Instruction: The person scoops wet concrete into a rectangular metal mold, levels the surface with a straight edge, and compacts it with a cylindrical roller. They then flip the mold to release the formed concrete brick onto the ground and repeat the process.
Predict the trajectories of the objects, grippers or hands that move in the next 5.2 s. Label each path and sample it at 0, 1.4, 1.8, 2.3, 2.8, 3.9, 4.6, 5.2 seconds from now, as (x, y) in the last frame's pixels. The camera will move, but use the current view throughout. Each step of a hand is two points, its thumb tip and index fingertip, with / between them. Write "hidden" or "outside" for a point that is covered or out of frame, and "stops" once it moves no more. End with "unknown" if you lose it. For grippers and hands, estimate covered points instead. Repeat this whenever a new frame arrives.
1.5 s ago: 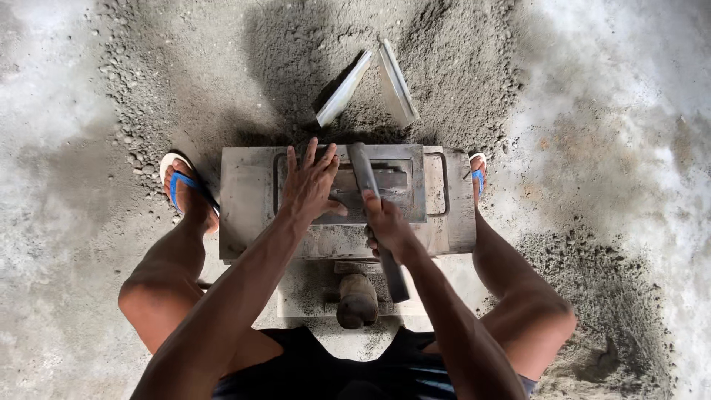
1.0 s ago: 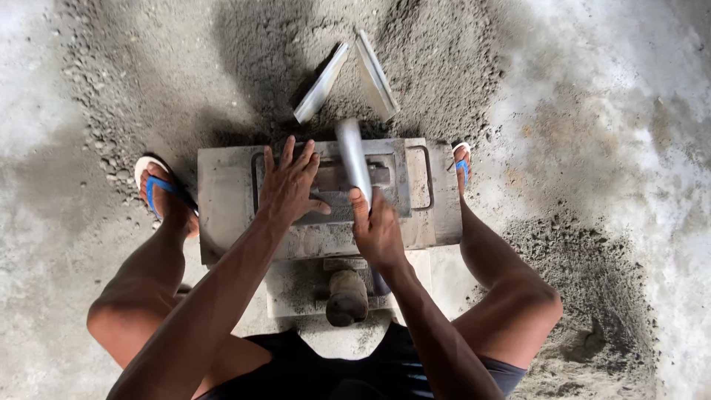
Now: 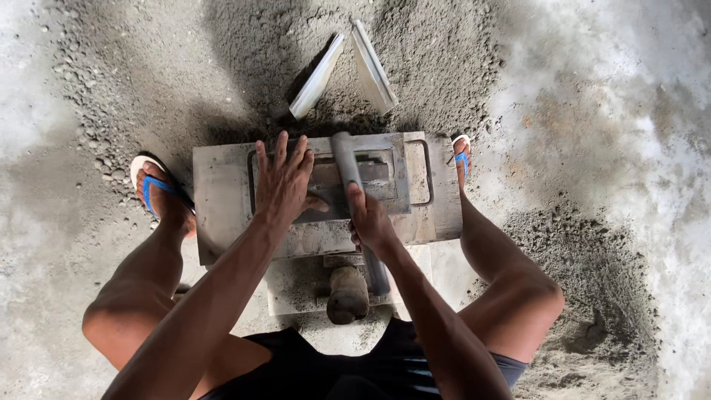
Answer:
gray metal pipe: (360, 213) (437, 175) stops
rectangular metal mold with handles: (341, 178) (339, 177) (343, 214) (338, 179) (357, 319) (342, 295) stops
dark press lid with raised grip: (341, 174) (341, 174) (344, 218) (337, 184) (357, 326) (358, 316) (299, 268) (223, 209)
left hand: (332, 208)/(310, 153) (254, 145)/(258, 165) (258, 186)/(259, 207) (274, 128)/(264, 146) (270, 287)/(277, 311) (374, 334)/(363, 306) (320, 286)/(302, 257) (236, 212)/(204, 207)
right hand: (355, 187)/(348, 213) (433, 177)/(446, 170) (414, 165)/(411, 168) (420, 167)/(416, 177) (441, 275)/(435, 281) (409, 324)/(405, 304) (335, 266)/(326, 241) (265, 202)/(249, 185)

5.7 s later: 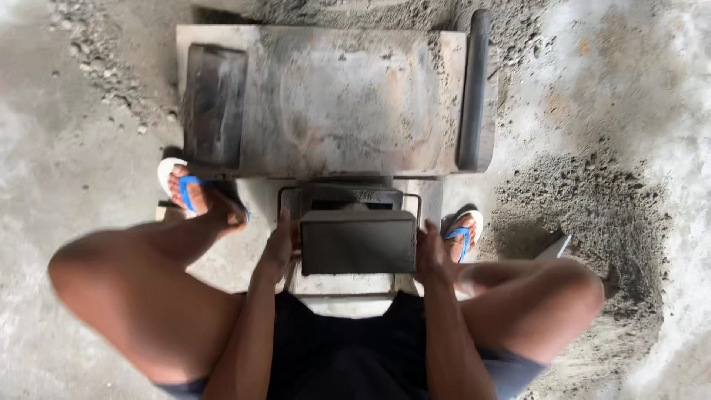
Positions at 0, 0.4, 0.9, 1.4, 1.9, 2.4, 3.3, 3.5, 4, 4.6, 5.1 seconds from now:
gray concrete brick: (358, 242) (346, 182) hidden hidden hidden hidden hidden hidden hidden hidden hidden
left hand: (288, 206)/(307, 216) (260, 154)/(292, 165) unknown
right hand: (416, 214)/(413, 220) (417, 149)/(396, 157) unknown

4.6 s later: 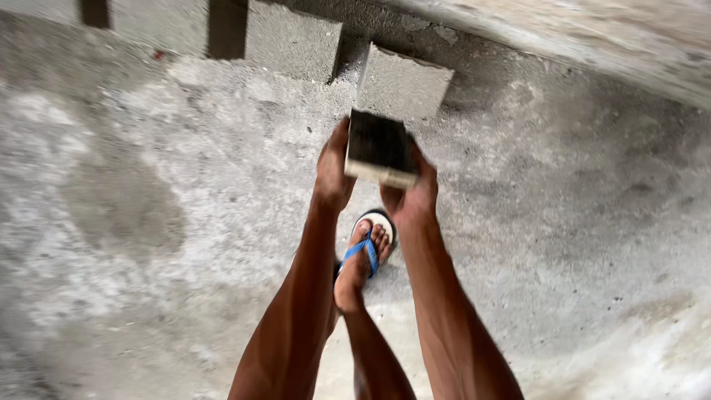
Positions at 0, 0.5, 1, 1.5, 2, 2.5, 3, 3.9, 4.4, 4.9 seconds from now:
rectangular metal mold with handles: (548, 335) (548, 335) (548, 335) (548, 335) (548, 335) (548, 335) (548, 335) (537, 339) (551, 350) (614, 310)
black rectangular base board: (380, 148) (338, 258) (388, 229) (598, 323) outside (705, 319) (604, 303) stops
left hand: (347, 136)/(354, 124) (308, 218)/(335, 210) (336, 211)/(339, 208) (566, 279)/(546, 270) outside/(699, 287) (685, 306)/(659, 292) (594, 293)/(582, 280) (524, 314)/(506, 304) (524, 316)/(517, 318) (584, 271)/(572, 273)
right hand: (409, 148)/(396, 142) (377, 239)/(402, 221) (428, 245)/(442, 233) (637, 365)/(635, 360) outside outside (615, 324)/(614, 316) (573, 354)/(573, 353) (585, 368)/(582, 374) (664, 329)/(649, 326)

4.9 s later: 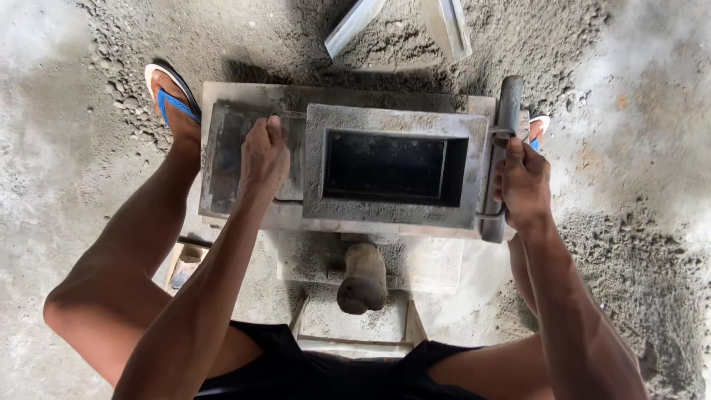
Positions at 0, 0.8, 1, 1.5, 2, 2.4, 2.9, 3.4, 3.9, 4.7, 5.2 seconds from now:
rectangular metal mold with handles: (393, 167) (386, 153) stops
flat metal scraper: (357, 22) outside outside (313, 7) outside outside (369, 8) (394, 121) (300, 8) (335, 98) (390, 105)
flat metal scraper: (448, 22) outside outside (454, 12) (458, 2) outside (467, 32) (408, 158) (386, 51) (402, 131) (404, 225)
left hand: (271, 120)/(282, 138) outside outside (309, 16)/(307, 29) outside (333, 15)/(331, 9) (352, 35)/(348, 35) (364, 117)/(383, 110) (309, 1)/outside (329, 154)/(320, 117) (364, 117)/(382, 99)
right hand: (514, 144)/(491, 154) outside outside (461, 2)/(458, 29) (450, 7)/(450, 24) (485, 28)/(470, 43) (488, 69)/(486, 73) (449, 156)/(446, 162) (395, 43)/(402, 43) (451, 138)/(421, 126) (462, 195)/(443, 199)

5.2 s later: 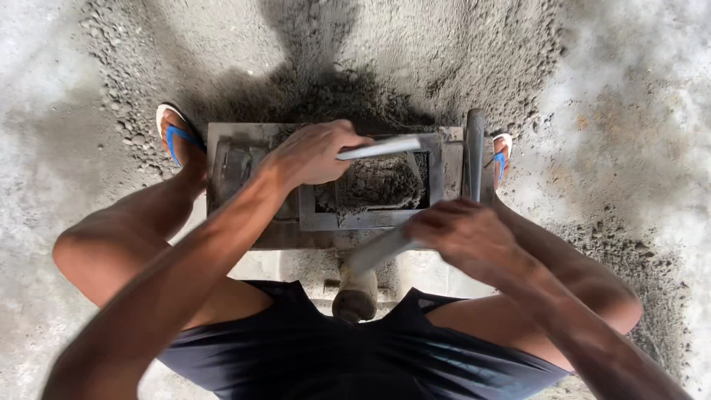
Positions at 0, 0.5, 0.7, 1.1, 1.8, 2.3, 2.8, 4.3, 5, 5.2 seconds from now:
gray metal pipe: (472, 178) (472, 178) (472, 178) (472, 178) (472, 178) (472, 178) (472, 178) (472, 178) (514, 174) (507, 180)
flat metal scraper: (369, 149) (327, 121) (319, 142) (361, 148) (271, 111) (342, 64) stops
flat metal scraper: (383, 248) (413, 146) (385, 165) (383, 254) (479, 119) (413, 63) stops
light wooden tamper block: hidden hidden hidden hidden hidden (214, 256) hidden (335, 178) (363, 177) (366, 174)
left hand: (348, 160)/(362, 144) (321, 158)/(314, 141) (317, 180)/(306, 157) (342, 166)/(355, 154) (266, 122)/(252, 109) (298, 104)/(299, 103) (271, 145)/(271, 136) (350, 189)/(323, 163) (423, 194)/(410, 158) (421, 200)/(409, 159)
right hand: (429, 221)/(414, 225) (446, 174)/(440, 172) (422, 176)/(407, 171) (425, 224)/(408, 226) (470, 142)/(480, 152) (461, 115)/(465, 105) (459, 171)/(462, 167) (470, 164)/(477, 158) (506, 156)/(511, 160) (513, 145)/(506, 143)

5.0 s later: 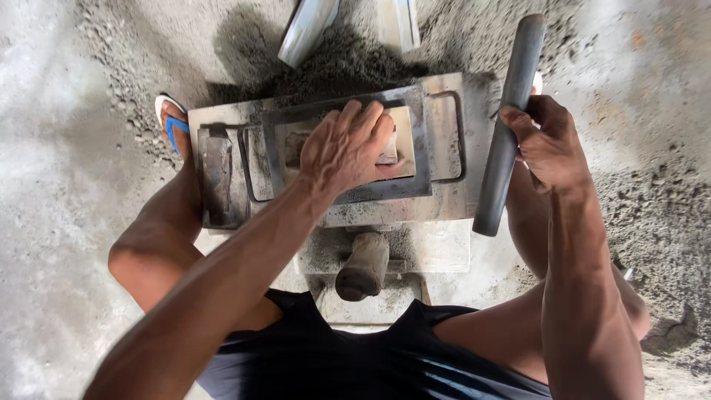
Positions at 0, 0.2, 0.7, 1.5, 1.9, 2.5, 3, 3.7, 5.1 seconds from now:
gray metal pipe: (509, 124) (464, 138) (334, 188) (317, 225) (344, 230) (351, 220) (351, 204) (397, 214) hidden
light wooden tamper block: (350, 147) (351, 144) (348, 142) (353, 144) (350, 150) (350, 148) (349, 148) (349, 150) (193, 273)
left hand: (400, 162)/(378, 123) (397, 170)/(377, 124) (307, 195)/(289, 124) (313, 194)/(291, 124) (312, 199)/(292, 129) (310, 192)/(289, 123) (309, 193)/(292, 125) (323, 189)/(305, 120) (179, 296)/(150, 285)
right hand: (497, 103)/(509, 107) (457, 95)/(474, 90) (301, 180)/(329, 188) (314, 194)/(318, 203) (327, 177)/(328, 212) (335, 172)/(338, 204) (339, 178)/(346, 202) (390, 166)/(380, 202) (166, 292)/(147, 279)

